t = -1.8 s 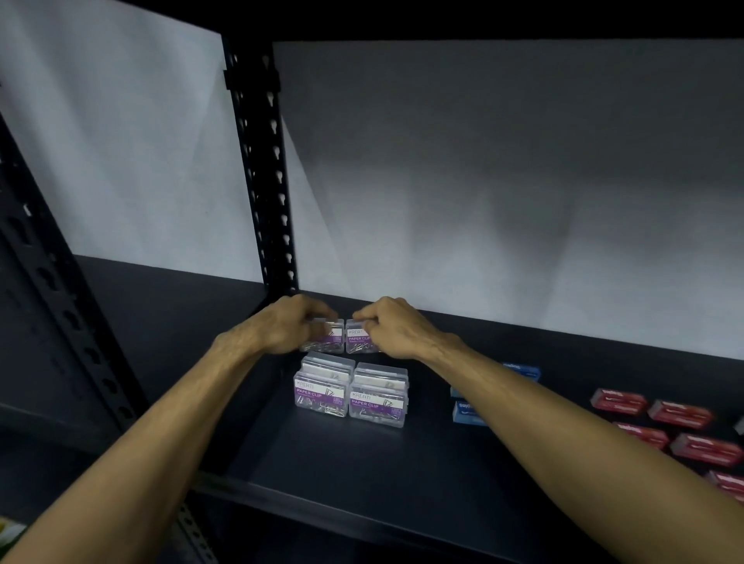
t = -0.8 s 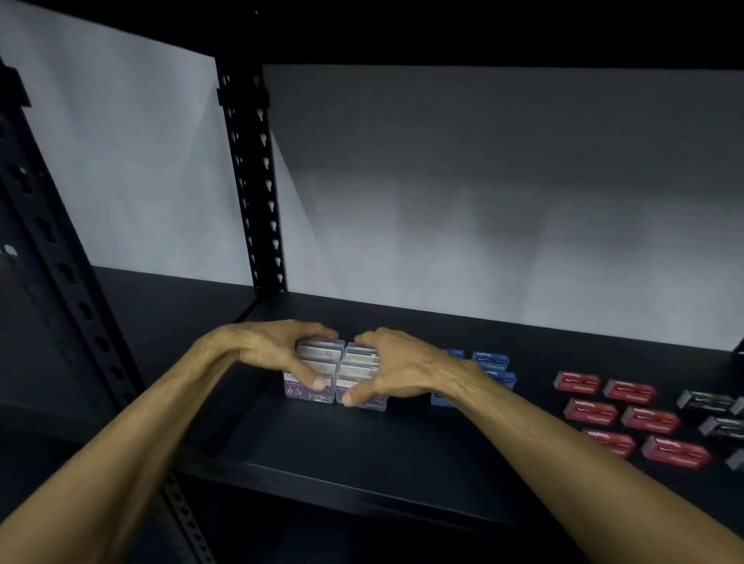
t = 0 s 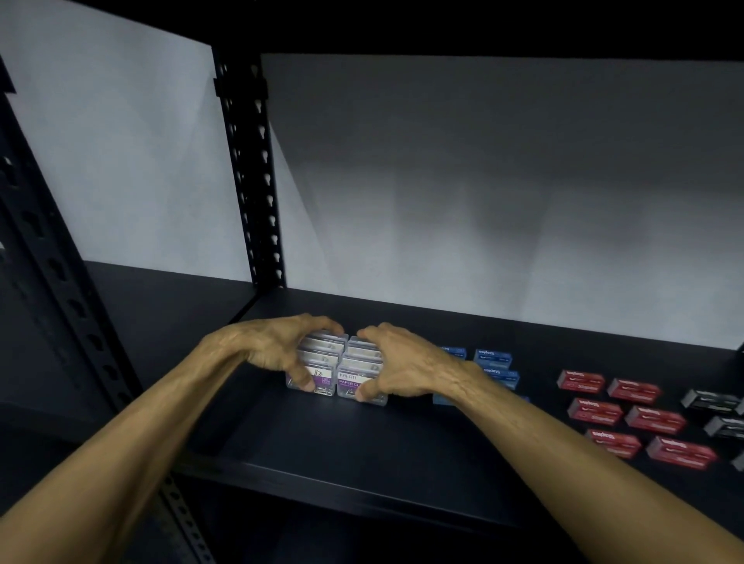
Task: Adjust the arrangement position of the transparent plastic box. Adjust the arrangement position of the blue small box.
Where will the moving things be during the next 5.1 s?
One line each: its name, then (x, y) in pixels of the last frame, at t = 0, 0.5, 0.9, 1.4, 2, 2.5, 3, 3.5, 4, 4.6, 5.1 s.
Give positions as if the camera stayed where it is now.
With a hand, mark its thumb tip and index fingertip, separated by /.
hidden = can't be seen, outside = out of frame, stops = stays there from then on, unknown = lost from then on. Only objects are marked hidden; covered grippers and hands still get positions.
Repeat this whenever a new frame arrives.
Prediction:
clear plastic box with purple label: (364, 342) (368, 344) (372, 345) (384, 349) stops
row of clear plastic boxes with purple labels: (359, 376) (363, 377) (365, 381) (380, 387) (462, 398) stops
small blue staples box: (443, 399) (443, 399) (443, 399) (443, 399) (443, 399) (459, 396) (461, 409) stops
small blue staples box: hidden hidden hidden hidden (470, 375) (470, 375) (470, 375) (470, 375) (468, 376) (466, 375) (473, 391)
small blue staples box: (503, 377) (503, 377) (503, 377) (503, 377) (503, 377) (503, 377) (503, 377) (503, 377) (501, 380) (490, 378) (499, 394)
left hand: (311, 390)/(343, 334) (315, 393)/(348, 337) (317, 395)/(349, 338) (317, 395)/(337, 305) (474, 382)/(479, 359) (464, 393)/(469, 380) (469, 408)/(475, 392) (469, 410)/(476, 393) (474, 362)/(470, 348) (460, 371)/(461, 370) (475, 377)/(470, 391)
right hand: (353, 393)/(355, 337) (357, 399)/(359, 340) (360, 404)/(363, 339) (372, 395)/(380, 318) (500, 389)/(490, 366) (506, 401)/(492, 383) (502, 412)/(489, 390) (498, 413)/(487, 391) (508, 371)/(501, 359) (492, 371)/(486, 375) (507, 381)/(501, 398)

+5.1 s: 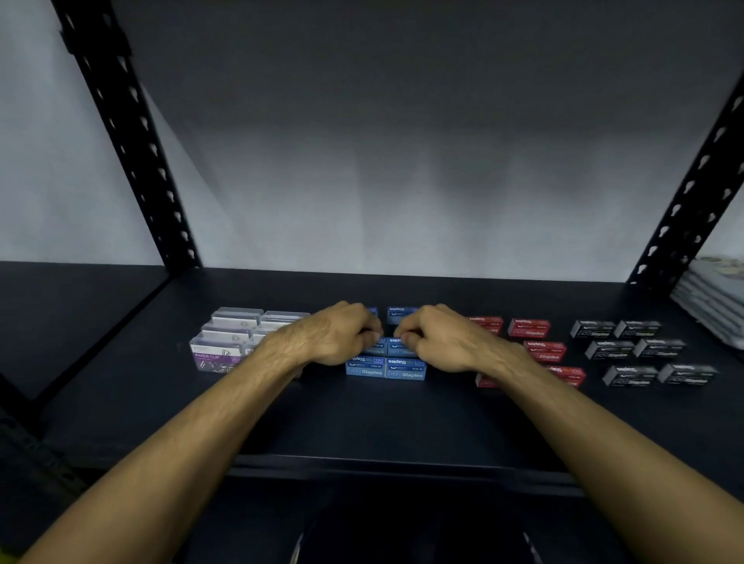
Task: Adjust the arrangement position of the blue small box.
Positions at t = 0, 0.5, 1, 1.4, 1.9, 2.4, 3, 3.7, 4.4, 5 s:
small blue staples box: (371, 313) (371, 313) (371, 313) (371, 313) (371, 313) (371, 313) (376, 313) (378, 339) (378, 345) (374, 347)
small blue staples box: (400, 314) (400, 314) (400, 314) (400, 314) (400, 314) (400, 314) (394, 316) (397, 339) (396, 346) (392, 346)
left hand: (378, 333)/(375, 347) (380, 362)/(383, 350) (372, 373)/(381, 353) (373, 374)/(383, 356) (372, 374)/(380, 354) (368, 301)/(369, 293) (372, 314)/(374, 315) (378, 331)/(382, 335) (373, 335)/(377, 344) (370, 336)/(375, 345)
right hand: (407, 334)/(403, 350) (394, 355)/(394, 354) (402, 375)/(395, 356) (397, 374)/(395, 362) (397, 373)/(395, 362) (398, 320)/(403, 293) (398, 314)/(389, 311) (407, 327)/(409, 346) (405, 333)/(406, 356) (382, 347)/(394, 352)

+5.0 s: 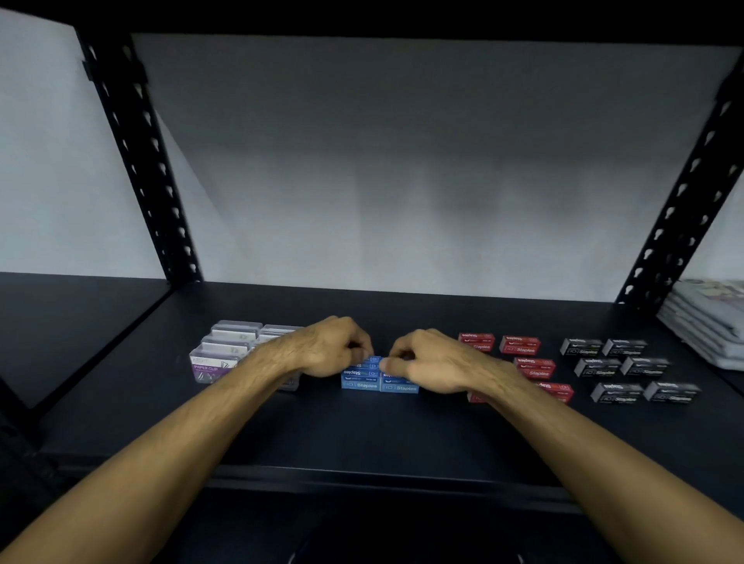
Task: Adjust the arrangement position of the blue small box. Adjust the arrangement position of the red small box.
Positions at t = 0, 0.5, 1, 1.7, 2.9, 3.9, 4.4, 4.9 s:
small blue staples box: (399, 385) (393, 382) (391, 381) (413, 381) stops
small red staples box: (477, 397) (477, 397) (477, 397) (477, 397) (490, 387) stops
small red staples box: (557, 392) (557, 392) (557, 392) hidden (533, 391) stops
small red staples box: (535, 367) (535, 367) (535, 367) (535, 367) (535, 367) (535, 367) (530, 367) (519, 369)
left hand: (366, 350)/(371, 359) (369, 386)/(378, 359) (366, 387)/(377, 356) (494, 384)/(492, 355) (495, 384)/(497, 368) (490, 353)/(485, 340) (496, 355)/(496, 356) (496, 357)/(497, 358)
right hand: (378, 361)/(389, 366) (387, 392)/(393, 370) (386, 390)/(390, 368) (519, 371)/(511, 354) (531, 389)/(517, 373) (547, 355)/(535, 345) (536, 350)/(521, 362) (521, 354)/(507, 364)

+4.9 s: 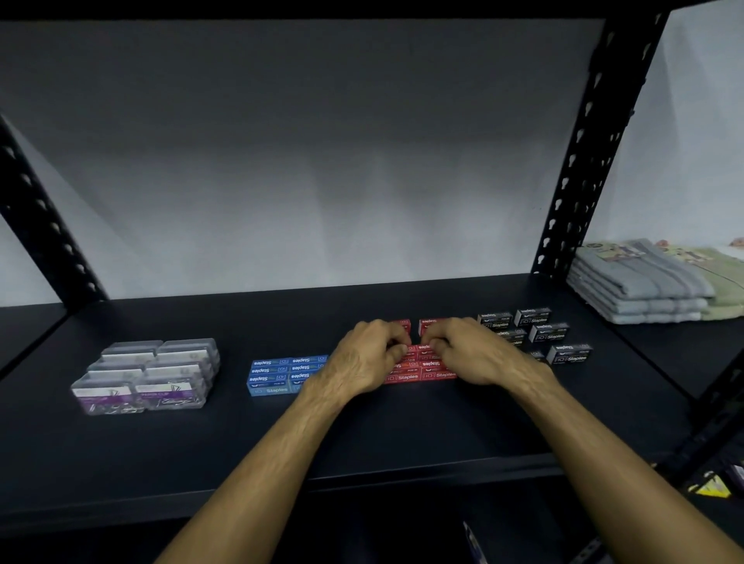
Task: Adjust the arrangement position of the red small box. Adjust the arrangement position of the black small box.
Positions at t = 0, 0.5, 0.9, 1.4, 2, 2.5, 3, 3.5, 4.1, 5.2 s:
small red staples box: (402, 326) (402, 326) (402, 326) (402, 326) (402, 326) (404, 332) (403, 342) (405, 349) (399, 351) hidden
small red staples box: (427, 326) (427, 326) (427, 326) (427, 326) (427, 326) (422, 329) (425, 341) (425, 348) (425, 349) hidden
left hand: (407, 343)/(410, 343) (411, 348)/(413, 350) (410, 377)/(412, 350) (408, 373)/(411, 349) (401, 324)/(399, 308) (404, 326)/(406, 325) (402, 330)/(406, 340) (407, 333)/(405, 349) (405, 378)/(409, 347) (505, 332)/(507, 318)
right hand: (431, 337)/(420, 349) (428, 347)/(422, 356) (432, 375)/(419, 356) (430, 370)/(420, 357) (437, 320)/(424, 301) (426, 325)/(417, 325) (426, 326)/(414, 335) (427, 336)/(419, 349) (424, 377)/(413, 356) (530, 322)/(514, 310)

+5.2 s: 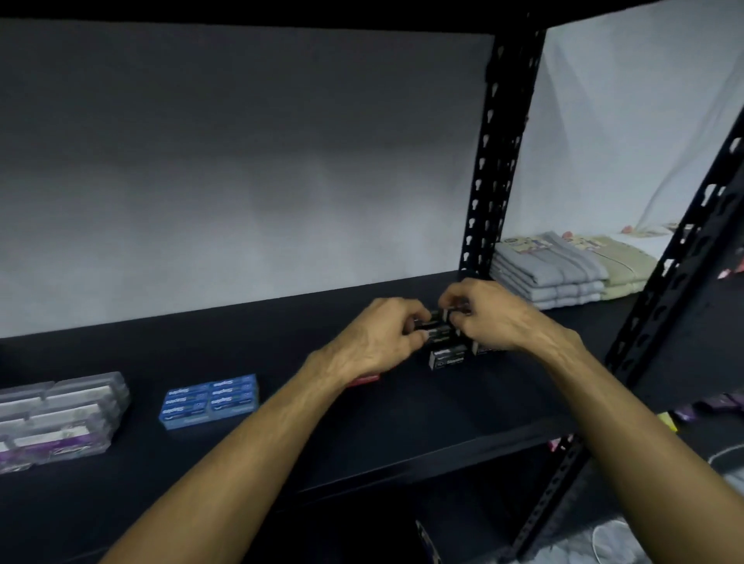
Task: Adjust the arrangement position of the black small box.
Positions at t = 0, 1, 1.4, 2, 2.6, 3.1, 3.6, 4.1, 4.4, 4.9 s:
small black staples box: (448, 357) (453, 350) (444, 351) (437, 356) (437, 356) (437, 356) (437, 356) (439, 353) (437, 354) (432, 359)
small black staples box: (479, 348) (480, 345) (469, 347) stops
small black staples box: (471, 325) (471, 325) (471, 325) (471, 325) (465, 328) (461, 333) (459, 339) stops
left hand: (428, 330)/(430, 316) (449, 354)/(454, 341) (441, 354)/(445, 345) (438, 318)/(434, 314) (438, 326)/(438, 326) (435, 326)/(436, 332) (439, 331)/(439, 337) (445, 359)/(441, 338) (443, 358)/(442, 340) (453, 332)/(437, 313)
right hand: (451, 318)/(437, 307) (486, 347)/(467, 344) (474, 348)/(454, 341) (483, 309)/(471, 304) (470, 316)/(454, 319) (467, 320)/(451, 331) (466, 327)/(448, 336) (472, 356)/(453, 345) (470, 357)/(455, 349) (470, 346)/(454, 325)

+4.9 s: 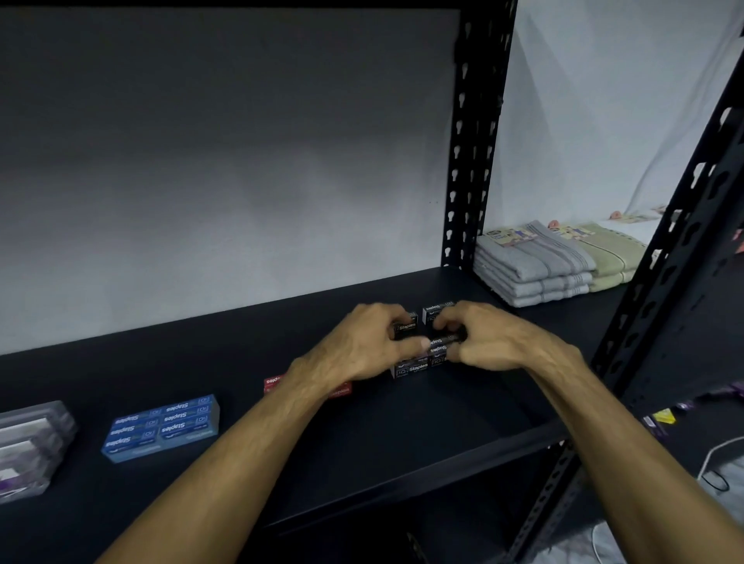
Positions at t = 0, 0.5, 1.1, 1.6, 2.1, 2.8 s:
small black staples box: (407, 322) (410, 318) (408, 325) (413, 338) (414, 347) (408, 347)
small black staples box: (434, 313) (434, 314) (425, 322) (429, 332) (429, 341) (438, 336)
left hand: (427, 339)/(412, 317) (408, 315)/(407, 315) (407, 320)/(407, 322) (405, 331)/(410, 334) (401, 335)/(410, 343) (420, 369)/(414, 345)
right hand: (449, 352)/(432, 328) (441, 304)/(426, 298) (432, 311)/(415, 317) (433, 321)/(417, 332) (438, 329)/(421, 343) (447, 365)/(422, 341)

